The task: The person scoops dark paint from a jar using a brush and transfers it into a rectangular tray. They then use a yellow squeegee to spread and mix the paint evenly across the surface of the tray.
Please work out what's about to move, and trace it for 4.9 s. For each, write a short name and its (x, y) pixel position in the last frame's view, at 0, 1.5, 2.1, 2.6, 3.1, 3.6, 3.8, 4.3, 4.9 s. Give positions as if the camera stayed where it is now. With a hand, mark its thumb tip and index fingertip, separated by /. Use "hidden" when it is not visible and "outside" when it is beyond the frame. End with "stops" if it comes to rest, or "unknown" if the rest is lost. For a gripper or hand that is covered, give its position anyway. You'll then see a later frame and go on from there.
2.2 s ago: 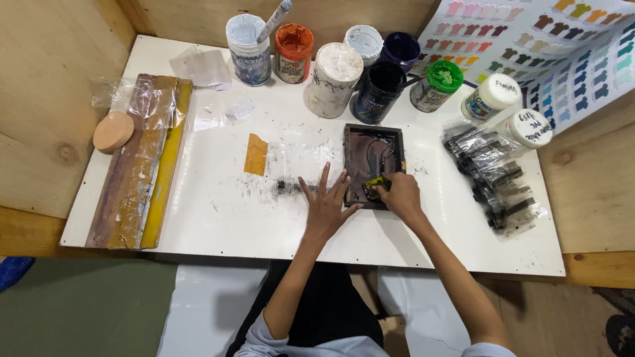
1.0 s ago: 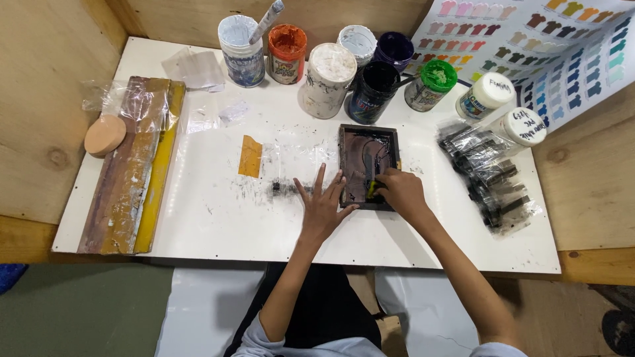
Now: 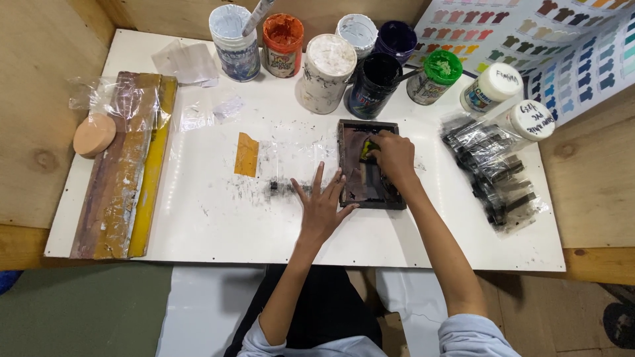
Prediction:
small yellow squeegee: (367, 149) (369, 139) (366, 168) (367, 189) (378, 141) (372, 126) stops
left hand: (358, 204)/(345, 178) (359, 203)/(344, 177) (359, 204)/(345, 177) (359, 203)/(345, 177) (358, 205)/(344, 176) (357, 204)/(344, 177) (357, 203)/(343, 177) (355, 203)/(334, 169) (354, 202)/(330, 171)
right hand: (373, 152)/(371, 140) (379, 139)/(372, 135) (382, 174)/(371, 170) (383, 194)/(373, 191) (389, 140)/(383, 135) (385, 119)/(395, 109) (391, 148)/(404, 141) (392, 168)/(401, 154) (395, 166)/(401, 153)

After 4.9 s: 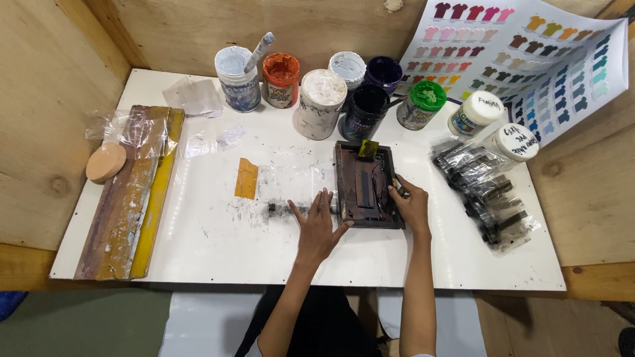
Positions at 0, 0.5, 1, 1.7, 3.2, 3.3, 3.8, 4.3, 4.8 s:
small yellow squeegee: (368, 149) (368, 149) (368, 149) (368, 149) (368, 149) (368, 149) (333, 153) (340, 150) (340, 154)
dark rectangular tray (screen frame): (368, 184) (395, 186) (395, 196) (332, 180) stops
left hand: (352, 221)/(328, 192) (351, 220)/(333, 191) (301, 188)/(286, 169) (308, 199)/(300, 174) (324, 213)/(299, 173) (330, 221)/(303, 174) (327, 224)/(303, 171) stops
right hand: (391, 187)/(397, 175) (420, 192)/(428, 180) (424, 202)/(432, 187) (354, 182)/(361, 169) (348, 172)/(351, 156) (345, 160)/(344, 144) (340, 152)/(342, 141) (346, 154)/(345, 145) (347, 158)/(345, 153)

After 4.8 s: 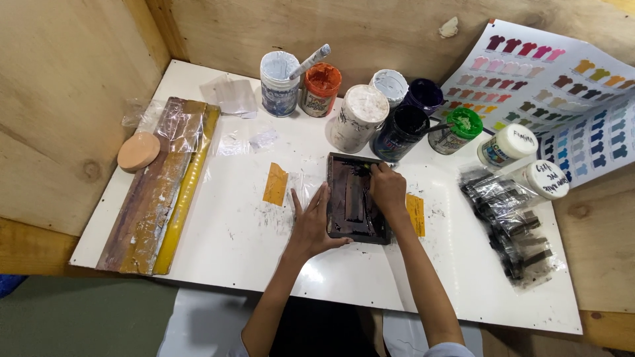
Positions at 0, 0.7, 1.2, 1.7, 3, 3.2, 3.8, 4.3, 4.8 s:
small yellow squeegee: (365, 170) (363, 170) (361, 169) (354, 177) (359, 214) (356, 215) (358, 220) (356, 220) (354, 201)
right hand: (374, 175)/(372, 170) (375, 174)/(370, 169) (374, 168)/(367, 164) (370, 184)/(360, 177) (373, 217)/(365, 210) (370, 216)/(362, 210) (369, 222)/(362, 213) (364, 224)/(365, 211) (361, 205)/(361, 194)

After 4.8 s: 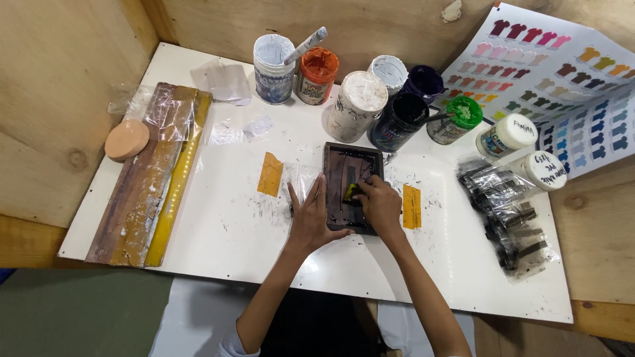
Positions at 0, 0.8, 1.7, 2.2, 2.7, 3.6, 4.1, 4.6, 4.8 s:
small yellow squeegee: (351, 192) (352, 167) (353, 163) (350, 190) (351, 216) (352, 212) (352, 180) (355, 161) (357, 169)
right hand: (358, 196)/(358, 186) (358, 172)/(359, 160) (364, 169)/(356, 163) (366, 196)/(354, 188) (367, 220)/(356, 215) (362, 218)/(358, 203) (360, 186)/(358, 174) (357, 168)/(362, 156) (363, 171)/(371, 167)

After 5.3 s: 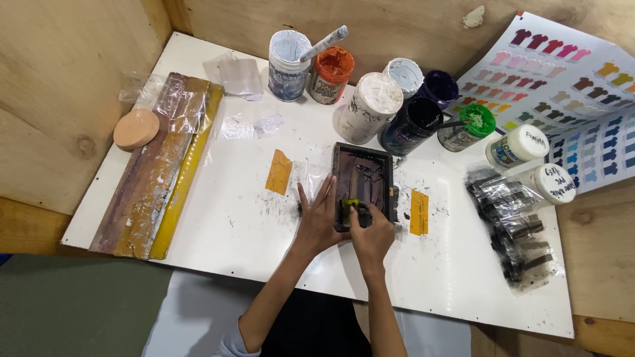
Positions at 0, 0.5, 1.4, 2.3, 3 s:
small yellow squeegee: (351, 205) (350, 212) (365, 208) (348, 209) (363, 199)
left hand: (356, 232)/(337, 176) (354, 228)/(338, 176) (357, 232)/(339, 178) (340, 224)/(339, 176) (357, 232)/(339, 178)
right hand: (355, 206)/(360, 209) (349, 216)/(366, 203) (366, 211)/(375, 206) (346, 213)/(363, 203) (363, 201)/(375, 194)

